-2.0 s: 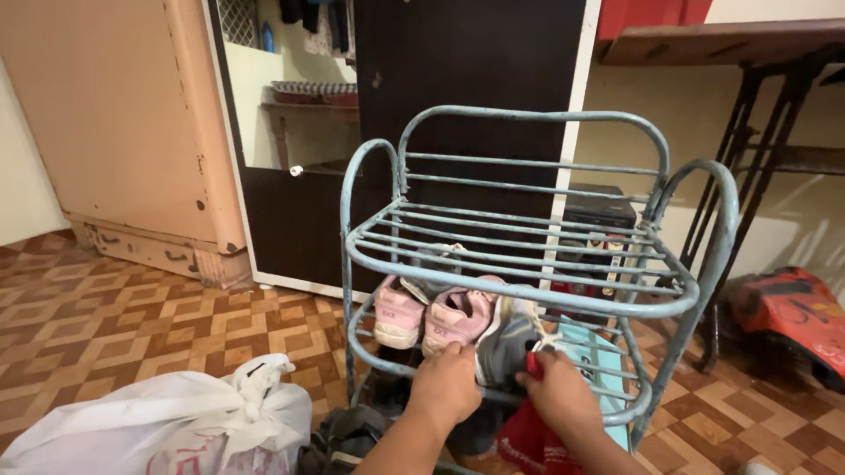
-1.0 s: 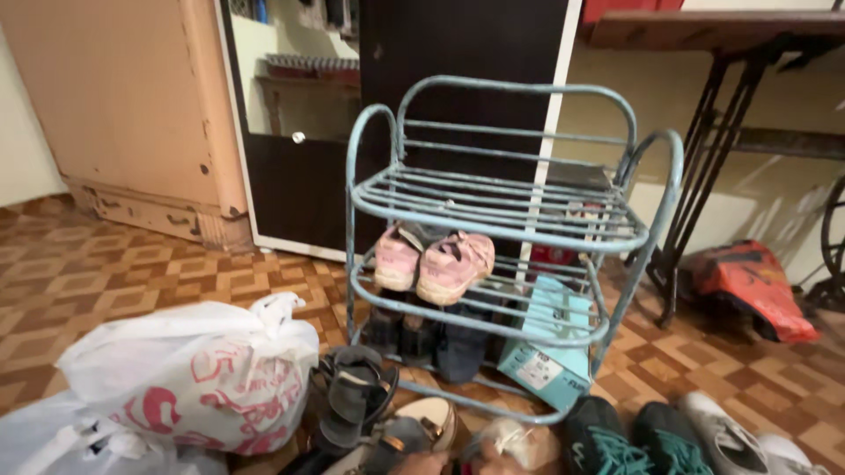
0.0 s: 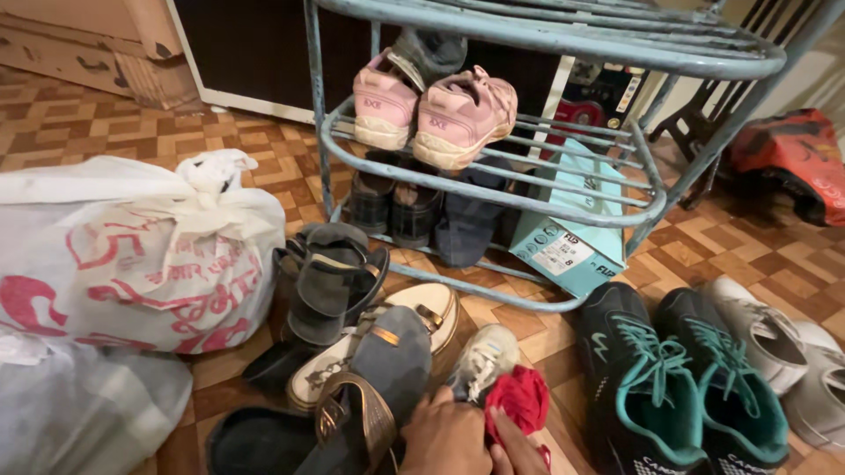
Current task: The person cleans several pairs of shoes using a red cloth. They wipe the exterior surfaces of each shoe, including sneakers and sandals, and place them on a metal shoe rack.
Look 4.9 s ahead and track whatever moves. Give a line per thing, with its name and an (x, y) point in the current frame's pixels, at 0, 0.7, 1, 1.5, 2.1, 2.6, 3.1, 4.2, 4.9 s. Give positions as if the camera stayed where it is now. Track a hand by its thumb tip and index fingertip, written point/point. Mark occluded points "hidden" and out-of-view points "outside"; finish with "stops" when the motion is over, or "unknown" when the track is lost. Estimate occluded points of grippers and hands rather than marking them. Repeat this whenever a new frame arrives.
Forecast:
red cloth: (520, 401) (514, 359) (493, 367) (503, 340) (482, 328) (495, 313) (464, 448) (477, 330) (455, 347)
grey and white sneaker: (481, 369) (467, 380) (469, 343) (464, 374) (442, 373) (454, 366) (471, 350) (546, 374) (437, 362)
left hand: (486, 443)/(475, 433) (475, 421)/(477, 406) (445, 390)/(453, 380) (468, 393)/(470, 381) (438, 362)/(441, 333) (458, 369)/(463, 354) (452, 389)/(468, 363) (435, 370)/(441, 356) (415, 353)/(419, 322)
right hand: (502, 435)/(501, 404) (501, 386)/(500, 361) (454, 413)/(463, 367) (494, 303)/(492, 288) (441, 381)/(453, 334) (484, 305)/(491, 286) (474, 471)/(473, 426) (461, 366)/(455, 336) (466, 355)/(472, 330)

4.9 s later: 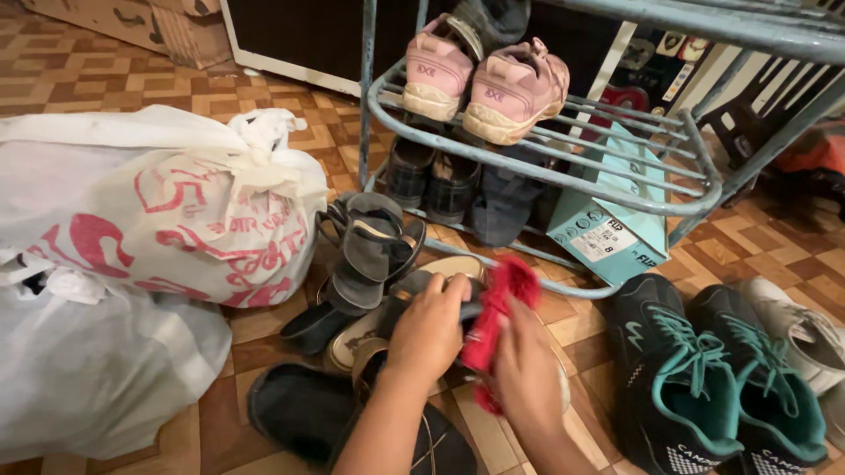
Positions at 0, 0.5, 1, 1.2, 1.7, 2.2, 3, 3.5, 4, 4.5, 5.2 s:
red cloth: (496, 317) (529, 340) (575, 385) (564, 379) (552, 369) (466, 391) (532, 284) (554, 320) (535, 316) (526, 329) (491, 311)
grey and white sneaker: (478, 330) (480, 329) (504, 343) (495, 341) (489, 359) (497, 350) (503, 348) (505, 357) (480, 357) (479, 359) (463, 351)
left hand: (456, 320)/(462, 290) (449, 322)/(458, 298) (458, 317)/(458, 289) (481, 314)/(467, 298) (468, 294)/(454, 298) (468, 314)/(455, 300) (479, 306)/(499, 299) (471, 316)/(473, 308) (487, 285)/(499, 298) (478, 290)/(484, 293) (450, 279)/(461, 279)
right hand: (508, 325)/(513, 302) (542, 386)/(540, 343) (567, 409)/(580, 375) (587, 375)/(579, 349) (560, 422)/(551, 380) (474, 423)/(469, 383) (523, 283)/(533, 257) (545, 338)/(558, 312) (512, 355)/(514, 326) (521, 405)/(504, 365) (497, 415)/(482, 331)

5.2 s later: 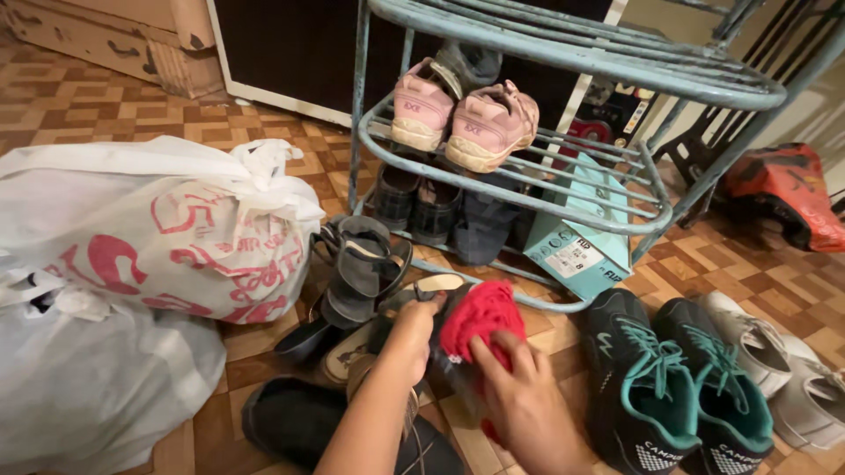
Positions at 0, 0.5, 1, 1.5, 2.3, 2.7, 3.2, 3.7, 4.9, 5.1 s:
red cloth: (482, 322) (551, 417) (519, 380) (547, 319) (563, 328) (562, 365) (628, 403) (582, 383) (497, 380) (478, 356)
grey and white sneaker: (456, 363) (472, 347) (474, 346) (504, 339) (495, 332) (519, 351) (564, 379) (506, 387) (501, 368) (517, 337)
left hand: (442, 294)/(452, 294) (446, 286)/(450, 292) (467, 286)/(472, 294) (500, 275)/(490, 322) (478, 284)/(480, 312) (510, 289)/(500, 315) (519, 403)/(512, 399) (484, 369)/(482, 347) (450, 358)/(448, 353) (457, 345)/(457, 336)
right hand: (490, 420)/(474, 341) (546, 428)/(539, 399) (532, 370)/(523, 346) (549, 322)/(538, 296) (560, 378)/(541, 356) (573, 352)/(570, 337) (638, 377)/(644, 353) (593, 374)/(596, 357) (495, 400)/(498, 387) (511, 360)/(503, 356)

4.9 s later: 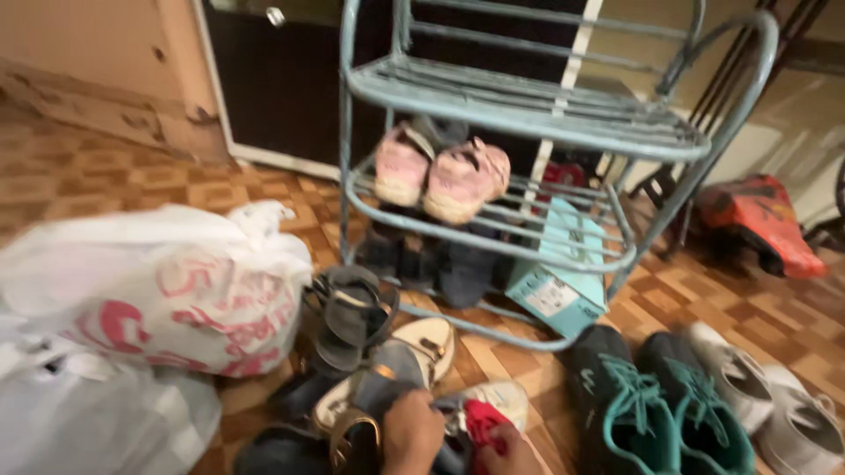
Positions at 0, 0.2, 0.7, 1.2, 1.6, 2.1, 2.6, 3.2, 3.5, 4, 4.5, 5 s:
red cloth: (483, 426) (462, 403) (518, 252) (455, 210) (443, 216) (463, 211) (458, 217) (549, 222) (511, 244) (481, 297) (555, 437) (519, 367)
grey and white sneaker: (478, 414) (491, 382) (491, 382) (491, 382) (491, 382) (491, 382) (491, 382) (491, 382) (491, 382) (491, 382) (507, 394) (518, 401)
grey and white sneaker: (438, 133) (438, 133) (438, 133) (438, 133) (433, 132) (435, 133) (445, 132) (475, 151) (472, 189) (437, 251) (427, 337) (442, 356)
pink sneaker: (466, 179) (466, 179) (466, 179) (466, 164) (470, 169) (465, 175) (473, 173) (571, 187) (569, 198) stops
left hand: (431, 406)/(430, 401) (437, 393)/(437, 383) (444, 266)/(447, 251) (409, 186)/(403, 163) (440, 162)/(401, 128) (444, 157)/(407, 140) (448, 160)/(415, 131) (484, 164)/(435, 145) (493, 210)/(451, 204) (443, 281)/(401, 262) (431, 360)/(384, 353) (416, 366)/(419, 377)
right hand: (482, 447)/(485, 433) (493, 405)/(486, 401) (543, 261)/(538, 246) (464, 188)/(472, 159) (435, 189)/(453, 163) (465, 185)/(490, 159) (448, 188)/(474, 149) (544, 193)/(556, 172) (498, 216)/(509, 162) (478, 282)/(479, 223) (488, 439)/(488, 420) (515, 343)/(526, 328)

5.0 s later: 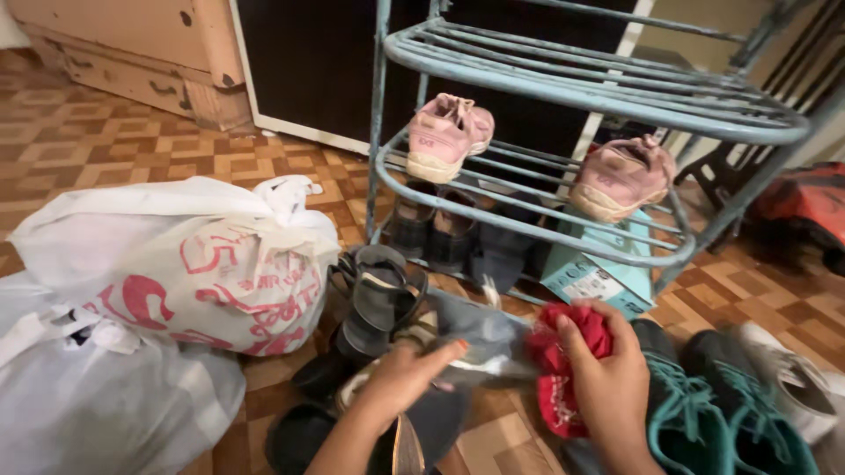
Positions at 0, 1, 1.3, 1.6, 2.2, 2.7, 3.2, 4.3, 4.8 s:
red cloth: (562, 359) (475, 362) (512, 369) (529, 388) (529, 380) (539, 414) (502, 294) (470, 383) (446, 300)
grey and white sneaker: (549, 391) (569, 415) stops
grey and white sneaker: (478, 340) (454, 374) (470, 380) (482, 382) (484, 381) (493, 398) (480, 360) (437, 343) (443, 383)
left hand: (451, 350)/(450, 360) (455, 354)/(428, 355) (455, 354)/(425, 373) (460, 355)/(422, 358) (464, 360)/(427, 357) (479, 372)/(468, 359) (466, 305)/(459, 301) (415, 300)/(408, 304) (430, 306)/(415, 302)
right hand: (561, 333)/(572, 318) (474, 378)/(468, 337) (514, 389)/(516, 354) (531, 387)/(529, 354) (542, 418)/(534, 373) (553, 394)/(540, 362) (522, 341)/(497, 296) (466, 440)/(447, 417) (461, 331)/(458, 278)

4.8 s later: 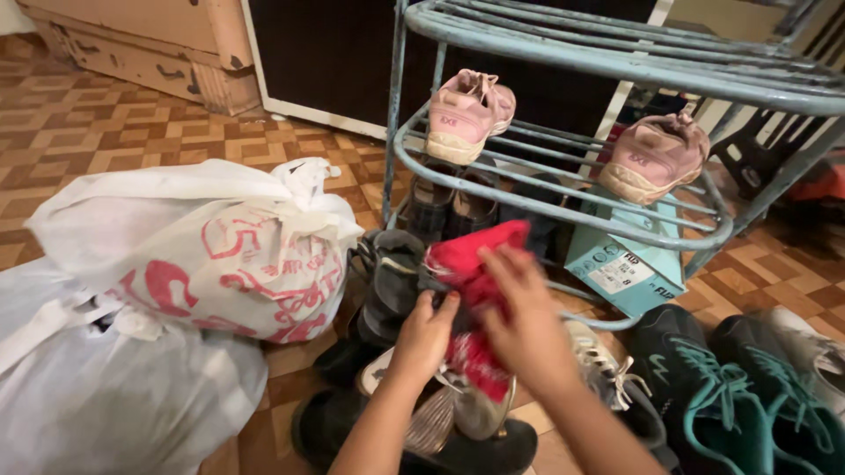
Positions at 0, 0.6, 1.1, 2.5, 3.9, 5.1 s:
red cloth: (475, 284) (508, 420) (457, 304) (507, 385) (484, 354) (533, 378)
grey and white sneaker: (470, 369) (470, 343) (470, 387) (467, 363) (463, 384) (551, 345)
left hand: (455, 291)/(438, 288) (449, 288)/(448, 288) (430, 281)/(454, 276) (478, 346)/(465, 344) (458, 355)/(457, 348) (512, 376)/(510, 363)
right hand: (491, 315)/(488, 261) (538, 437)/(511, 415) (458, 310)/(460, 282) (518, 430)/(501, 406) (493, 421)/(475, 393) (534, 373)/(535, 357)

